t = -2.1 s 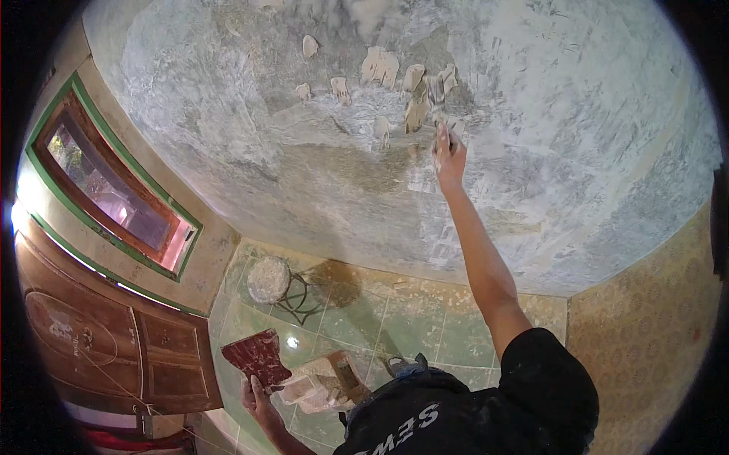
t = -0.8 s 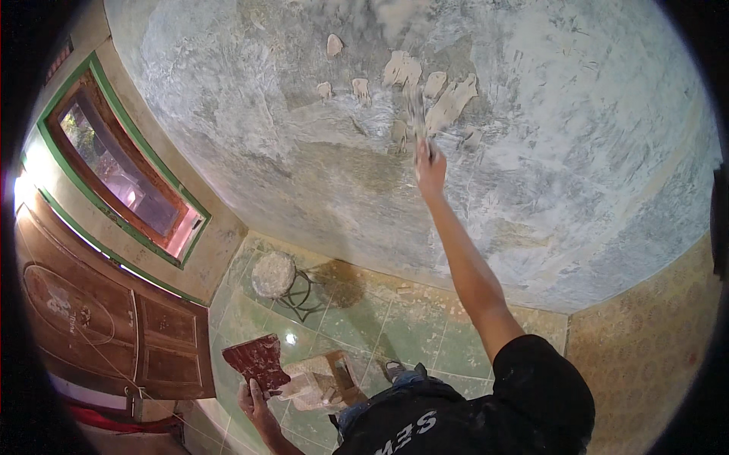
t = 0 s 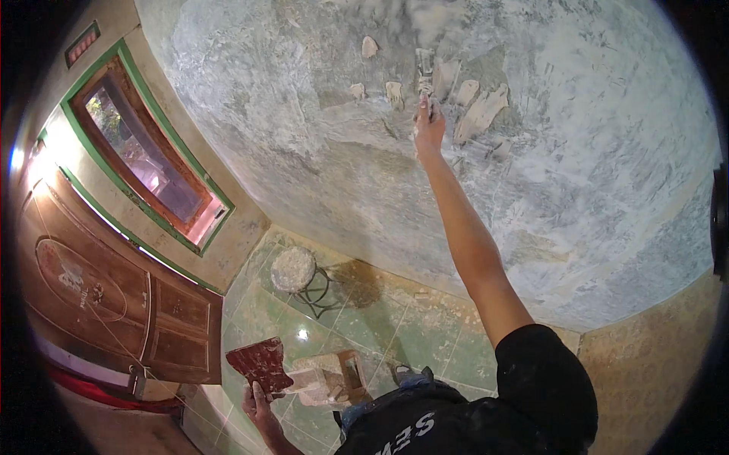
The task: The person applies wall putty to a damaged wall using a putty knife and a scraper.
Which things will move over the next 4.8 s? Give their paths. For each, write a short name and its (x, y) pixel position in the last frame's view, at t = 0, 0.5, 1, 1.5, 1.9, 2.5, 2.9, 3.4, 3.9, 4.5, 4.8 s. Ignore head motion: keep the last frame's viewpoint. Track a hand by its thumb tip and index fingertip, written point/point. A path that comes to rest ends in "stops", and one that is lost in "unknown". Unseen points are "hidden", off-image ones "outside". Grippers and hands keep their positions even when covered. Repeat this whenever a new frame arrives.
metal putty knife: (426, 86) (428, 173) (506, 170) (445, 169) (378, 53) (390, 62) (401, 106) (407, 117) (446, 158) (433, 163) (368, 95)
red plastic scraper: (261, 365) (262, 361) (259, 360) (265, 351) (269, 352) (259, 361) (263, 352) (275, 356) (268, 363) stops
left hand: (254, 385)/(263, 389) (255, 379)/(261, 381) (254, 377)/(263, 384) (258, 374)/(263, 371) (260, 375)/(263, 374) (251, 380)/(260, 383) (256, 370)/(262, 371) (269, 374)/(277, 376) (266, 380)/(273, 380) (268, 389)/(273, 388) (269, 387)/(273, 384)
right hand: (418, 108)/(416, 110) (431, 178)/(439, 175) (501, 188)/(499, 183) (438, 175)/(441, 179) (374, 71)/(389, 78) (394, 81)/(406, 85) (401, 120)/(407, 124) (402, 133)/(409, 132) (442, 161)/(447, 161) (434, 178)/(438, 180) (371, 110)/(382, 111)

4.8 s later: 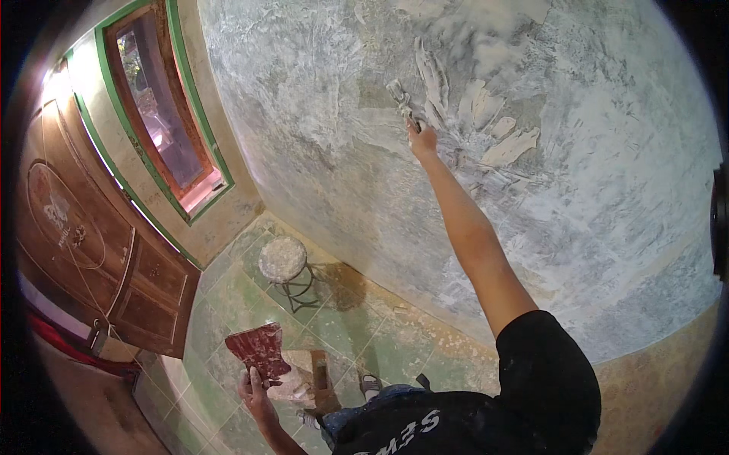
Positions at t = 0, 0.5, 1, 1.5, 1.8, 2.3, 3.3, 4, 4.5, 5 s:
metal putty knife: (404, 107) (399, 194) (294, 341) (225, 340) (217, 358) (242, 385) (456, 169) (452, 153) (358, 233) (220, 315)
red plastic scraper: (259, 351) (271, 344) (261, 362) (202, 384) (183, 387) (229, 368) (251, 349) (260, 344) (264, 343) (231, 349)
left hand: (252, 372)/(256, 370) (256, 361)/(257, 353) (224, 345)/(237, 348) (174, 361)/(186, 369) (162, 358)/(170, 372) (217, 356)/(225, 360) (238, 354)/(247, 354) (246, 347)/(254, 352) (246, 347)/(255, 347) (204, 348)/(216, 346)
right hand: (404, 122)/(413, 125) (409, 210)/(405, 220) (306, 341)/(320, 356) (233, 355)/(247, 344) (227, 371)/(244, 374) (253, 392)/(263, 398) (438, 178)/(454, 169) (442, 177)/(450, 179) (367, 248)/(370, 232) (248, 326)/(230, 307)

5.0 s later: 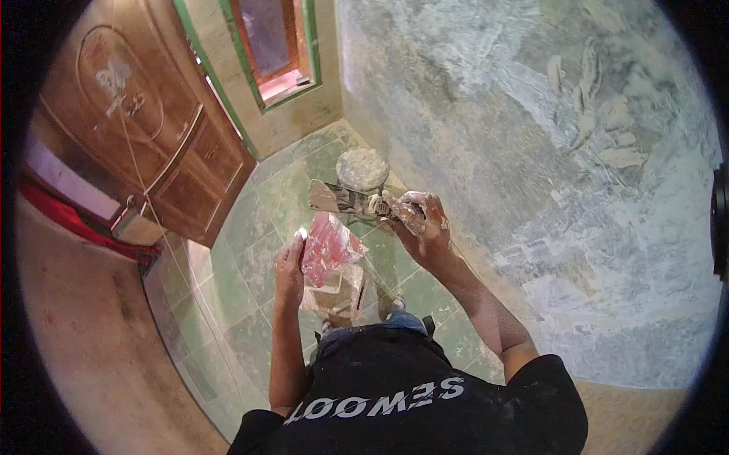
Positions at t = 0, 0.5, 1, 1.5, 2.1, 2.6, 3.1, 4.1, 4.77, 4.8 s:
metal putty knife: (362, 204) (296, 255) (300, 280) (329, 275) (330, 290) hidden hidden hidden hidden hidden
red plastic scraper: (329, 246) (259, 287) (250, 300) (230, 288) (239, 357) (336, 247) (489, 246) (630, 158) (605, 126) (617, 136)
left hand: (296, 240)/(309, 240) (235, 269)/(247, 268) (227, 277)/(240, 284) (213, 295)/(226, 292) (227, 358)/(236, 359) (329, 257)/(328, 265) (495, 252)/(486, 247) (457, 120)/(449, 130) (476, 131)/(467, 133) (477, 132)/(467, 134)
right hand: (389, 222)/(387, 197) (314, 270)/(309, 272) (316, 281)/(311, 306) (342, 292)/(348, 287) (327, 294)/(331, 278) (368, 277)/(373, 251) (477, 259)/(486, 244) (616, 156)/(630, 155) (604, 133)/(616, 132) (610, 140)/(622, 140)

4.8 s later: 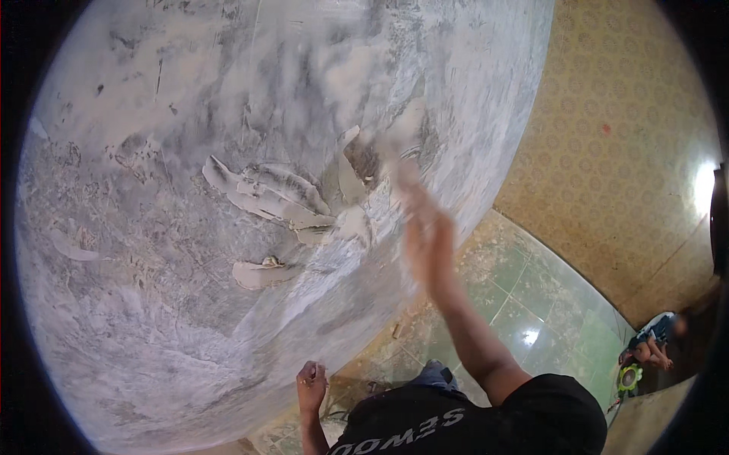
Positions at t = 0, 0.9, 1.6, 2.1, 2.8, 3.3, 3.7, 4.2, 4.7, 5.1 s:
red plastic scraper: (403, 176) (335, 240) (298, 234) (261, 88) (287, 253) (283, 254) (370, 107) (412, 231) (354, 202) (438, 191)
left hand: (319, 364)/(323, 375) (339, 351)/(343, 362) (328, 357)/(331, 366) (310, 353)/(312, 361) (299, 369)/(303, 376) (307, 378)/(309, 384) (314, 382)/(318, 387) (323, 379)/(328, 386) (325, 368)/(329, 377) (323, 362)/(325, 373)
right hand: (413, 199)/(410, 169) (354, 267)/(330, 246) (314, 271)/(289, 249) (303, 148)/(247, 120) (315, 270)/(276, 265) (323, 246)/(286, 243) (368, 140)/(357, 115) (405, 251)/(401, 236) (340, 212)/(346, 190) (448, 189)/(441, 185)

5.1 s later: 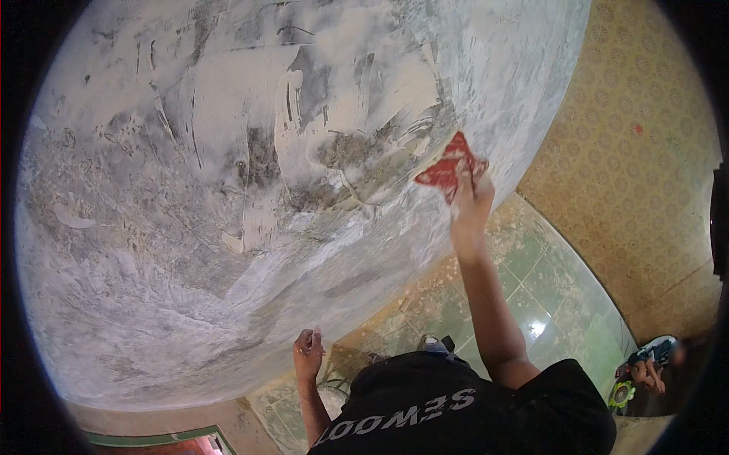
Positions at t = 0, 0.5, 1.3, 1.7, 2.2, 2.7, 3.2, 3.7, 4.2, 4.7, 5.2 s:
red plastic scraper: (448, 166) (351, 113) (324, 53) (234, 214) (246, 217) (220, 244) (348, 166) (420, 152) (360, 114) (433, 105) (394, 165)
left hand: (318, 329)/(319, 341) (321, 326)/(323, 334) (329, 315)/(329, 323) (318, 323)/(320, 331) (311, 333)/(313, 341) (331, 306)/(328, 310) (328, 358)/(328, 364) (325, 347)/(326, 355) (318, 346)/(322, 352) (325, 334)/(327, 344) (330, 335)/(331, 343)
right hand: (459, 165)/(452, 160) (376, 135)/(367, 113) (328, 92)/(314, 57) (261, 223)/(222, 199) (274, 250)/(245, 242) (275, 285)/(245, 276) (386, 194)/(363, 185) (430, 156)/(427, 136) (342, 143)/(351, 101) (424, 136)/(419, 100) (412, 167)/(408, 148)

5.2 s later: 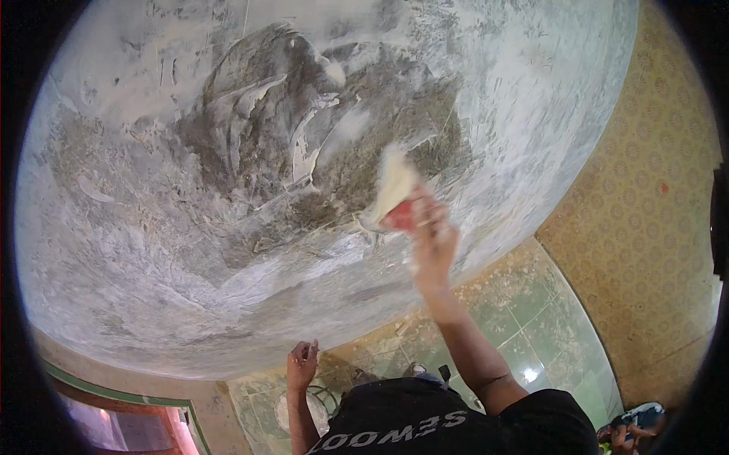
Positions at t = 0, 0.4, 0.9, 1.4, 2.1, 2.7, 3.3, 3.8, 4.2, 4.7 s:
red plastic scraper: (399, 199) (393, 178) (437, 135) (465, 109) (446, 103) (465, 90) (455, 140) (480, 133) (413, 244) (424, 215)
left hand: (315, 344)/(314, 351) (318, 350)/(318, 357) (326, 350)/(326, 356) (333, 352)/(333, 359) (339, 356)/(340, 365) (341, 362)/(342, 372) (342, 369)/(341, 376) (336, 375)/(336, 383) (336, 371)/(336, 380) (319, 357)/(322, 365)
right hand: (415, 204)/(416, 184) (389, 195)/(377, 171) (429, 163)/(428, 134) (473, 135)/(465, 108) (424, 141)/(419, 114) (443, 124)/(438, 92) (437, 167)/(433, 146) (459, 171)/(459, 140) (410, 265)/(397, 248) (418, 225)/(406, 210)

